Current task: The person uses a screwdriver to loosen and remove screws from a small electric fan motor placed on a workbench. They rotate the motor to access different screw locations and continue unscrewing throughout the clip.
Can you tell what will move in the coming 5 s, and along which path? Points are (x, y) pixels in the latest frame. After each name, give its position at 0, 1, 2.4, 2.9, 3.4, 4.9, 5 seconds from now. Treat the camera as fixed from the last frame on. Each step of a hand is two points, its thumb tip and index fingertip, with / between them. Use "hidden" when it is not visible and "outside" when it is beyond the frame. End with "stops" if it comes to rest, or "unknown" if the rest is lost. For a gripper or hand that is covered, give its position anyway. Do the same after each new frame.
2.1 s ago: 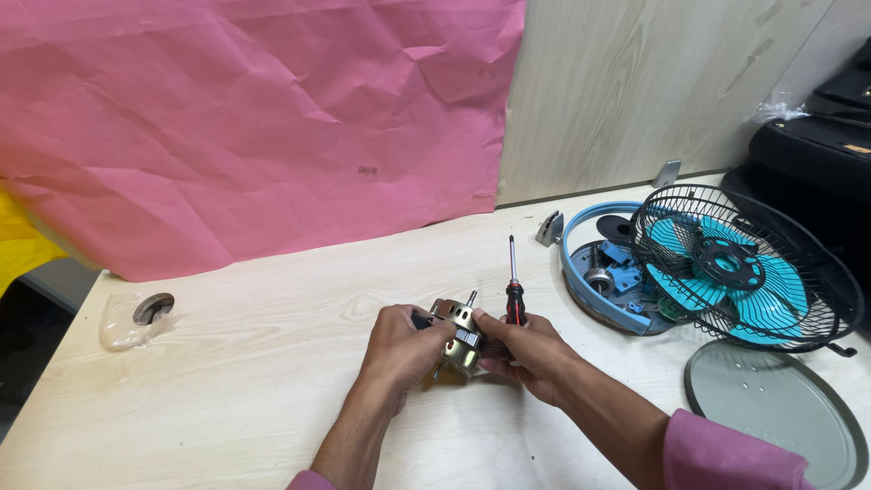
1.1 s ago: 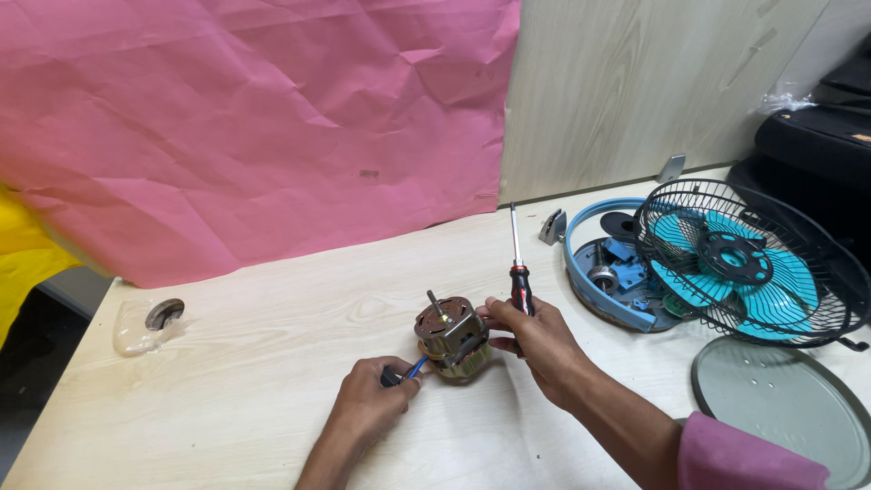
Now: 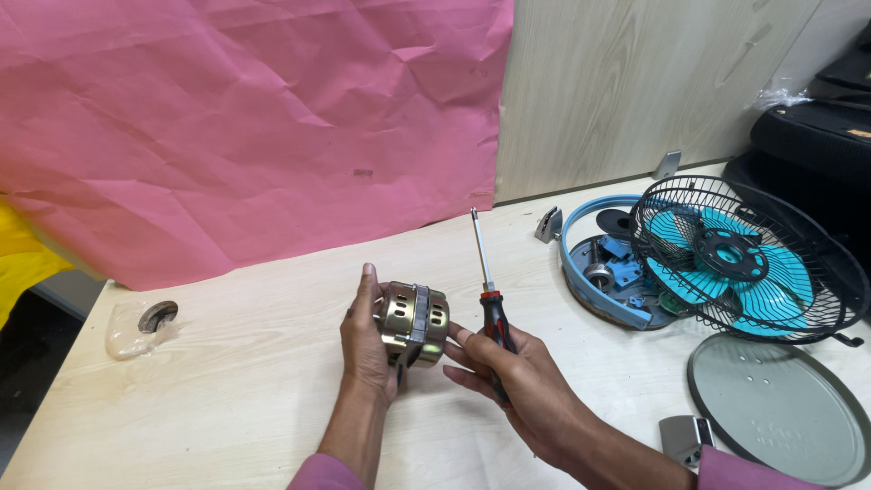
small metal fan motor with wires: (412, 324) (363, 372) (365, 365) (367, 362) (385, 348) (449, 367) (449, 367)
red and black screwdriver: (493, 302) (459, 353) (471, 338) (473, 333) (490, 322) (546, 290) (559, 276)
left hand: (369, 273)/(401, 287) (330, 301)/(360, 304) (332, 295)/(360, 302) (331, 298)/(358, 303) (357, 298)/(385, 294) (444, 305)/(438, 301) (454, 307)/(452, 305)
right hand: (470, 333)/(460, 346) (424, 399)/(445, 433) (441, 376)/(441, 406) (439, 376)/(441, 404) (458, 357)/(462, 384) (496, 327)/(514, 342) (502, 317)/(526, 333)

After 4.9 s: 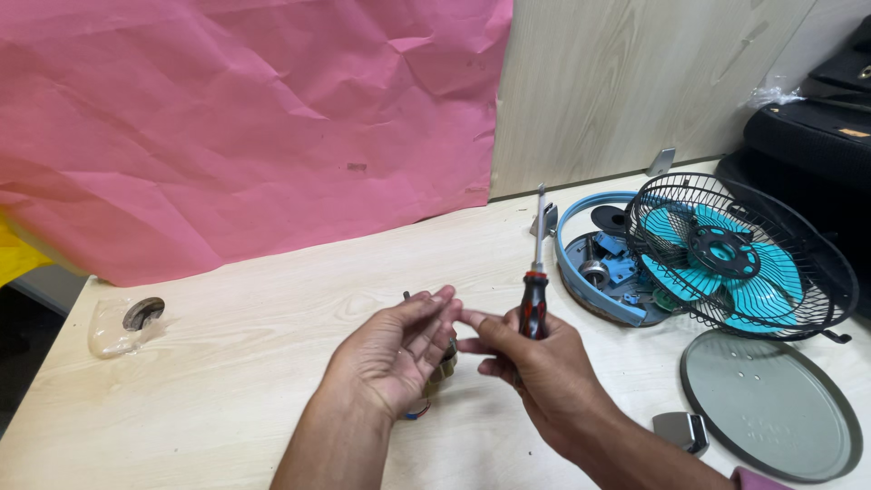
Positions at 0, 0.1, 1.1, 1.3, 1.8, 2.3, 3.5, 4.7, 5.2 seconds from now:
small metal fan motor with wires: (438, 365) (438, 365) (438, 365) (438, 365) (438, 365) hidden hidden (432, 332) (409, 334)
red and black screwdriver: (535, 284) (548, 270) (569, 258) (570, 258) (564, 263) (513, 283) (536, 322) (567, 310) (486, 363)
left hand: (432, 302)/(427, 298) (442, 303)/(440, 302) (473, 291)/(477, 295) (470, 288)/(478, 292) (351, 261)/(477, 271) (333, 276)/(482, 253) (377, 253)/(539, 215) (448, 378)/(446, 315) (430, 340)/(395, 294)
right hand: (485, 323)/(504, 338) (491, 313)/(516, 329) (505, 294)/(533, 312) (504, 295)/(534, 312) (498, 300)/(525, 318) (467, 350)/(510, 365) (498, 402)/(546, 420) (526, 340)/(565, 364) (501, 360)/(491, 408)

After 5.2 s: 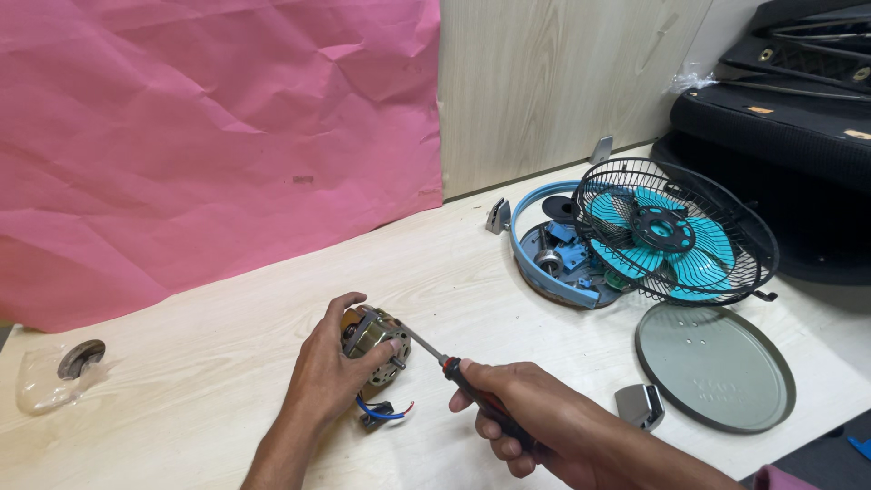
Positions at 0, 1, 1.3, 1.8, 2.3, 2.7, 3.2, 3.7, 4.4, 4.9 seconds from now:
small metal fan motor with wires: (376, 344) (388, 359) (398, 349) (390, 350) (385, 349) (385, 349) (385, 350) (387, 355) stops
left hand: (398, 348)/(361, 304) (409, 353)/(376, 326) (428, 360)/(388, 321) (421, 351)/(377, 314) (415, 343)/(363, 310) (415, 346)/(365, 312) (416, 348)/(366, 311) (420, 358)/(377, 316) (421, 367)/(387, 320) (418, 361)/(383, 317)
right hand: (468, 363)/(460, 413) (473, 363)/(451, 404) (482, 364)/(460, 400) (481, 361)/(460, 395) (467, 349)/(451, 383) (467, 351)/(455, 381) (470, 355)/(457, 385) (469, 354)/(461, 381) (473, 334)/(455, 376) (501, 338)/(480, 382)

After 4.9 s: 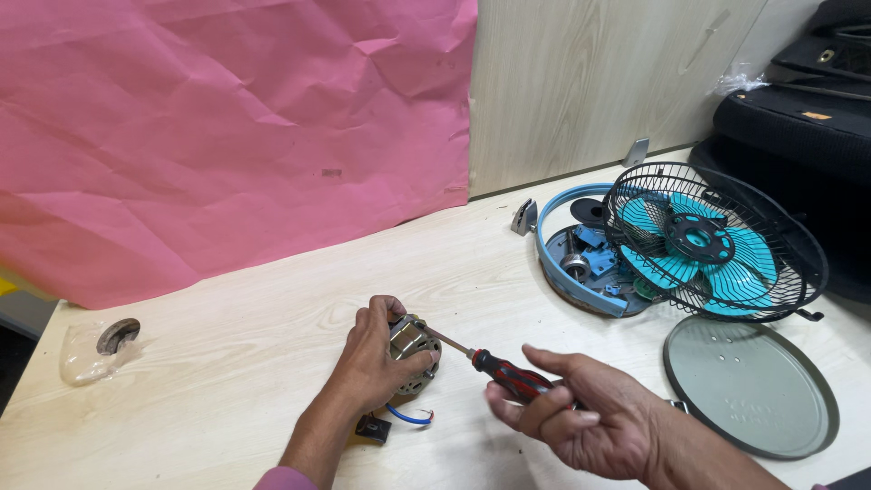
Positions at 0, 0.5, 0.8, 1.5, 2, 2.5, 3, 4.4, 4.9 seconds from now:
small metal fan motor with wires: (412, 353) (418, 349) (411, 348) (410, 335) stops
red and black screwdriver: (483, 361) (487, 358) (478, 351) (479, 335) (476, 327) (474, 328) (465, 344) (462, 350) (469, 336)
left hand: (441, 359)/(406, 313) (446, 353)/(410, 309) (439, 346)/(399, 309) (434, 339)/(401, 301) (436, 343)/(406, 298) (429, 328)/(391, 290) (431, 336)/(396, 293) (434, 342)/(404, 296) (432, 344)/(403, 294)
right hand: (526, 340)/(504, 383) (525, 348)/(517, 394) (490, 368)/(510, 382) (495, 333)/(506, 369) (489, 335)/(496, 365) (485, 345)/(492, 371) (491, 336)/(485, 391) (477, 350)/(472, 381) (480, 353)/(489, 370)

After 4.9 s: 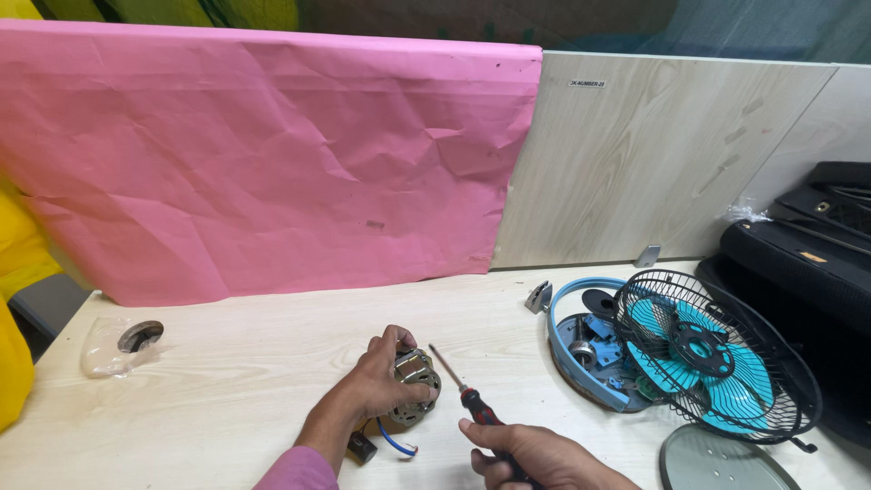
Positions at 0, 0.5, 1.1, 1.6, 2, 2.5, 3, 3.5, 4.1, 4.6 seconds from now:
red and black screwdriver: (471, 399) (462, 407) (468, 405) (463, 414) (465, 414) (463, 416) (467, 409) (469, 411) (464, 408) (459, 414)
right hand: (479, 417)/(484, 437) (486, 404)/(466, 452) (480, 409)/(488, 441) (484, 398)/(467, 447) (483, 401)/(470, 444) (481, 411)/(455, 452) (483, 411)/(472, 442) (484, 416)/(480, 445) (487, 395)/(465, 448) (475, 413)/(460, 451)

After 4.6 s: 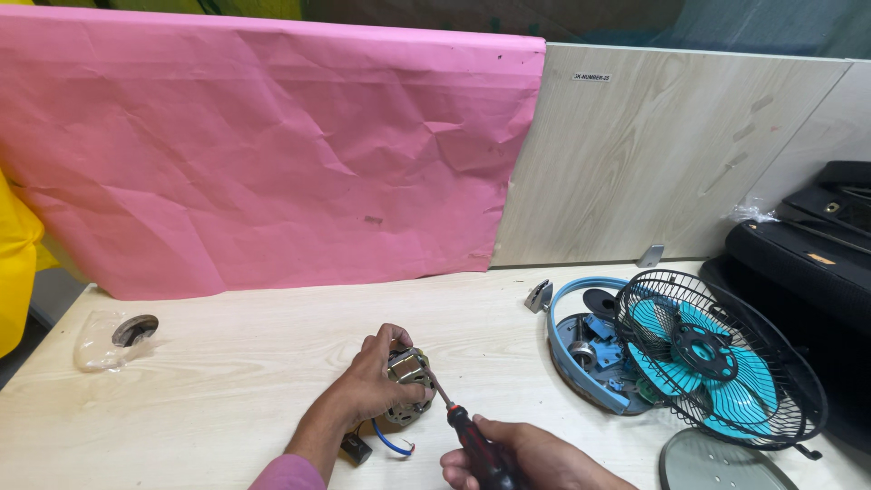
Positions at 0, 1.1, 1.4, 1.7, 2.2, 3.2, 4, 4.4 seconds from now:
right hand: (474, 416)/(457, 454) (476, 396)/(453, 452) (470, 414)/(465, 443) (475, 420)/(445, 451) (473, 426)/(455, 449) (471, 412)/(450, 438) (472, 411)/(453, 438) (484, 416)/(469, 447)

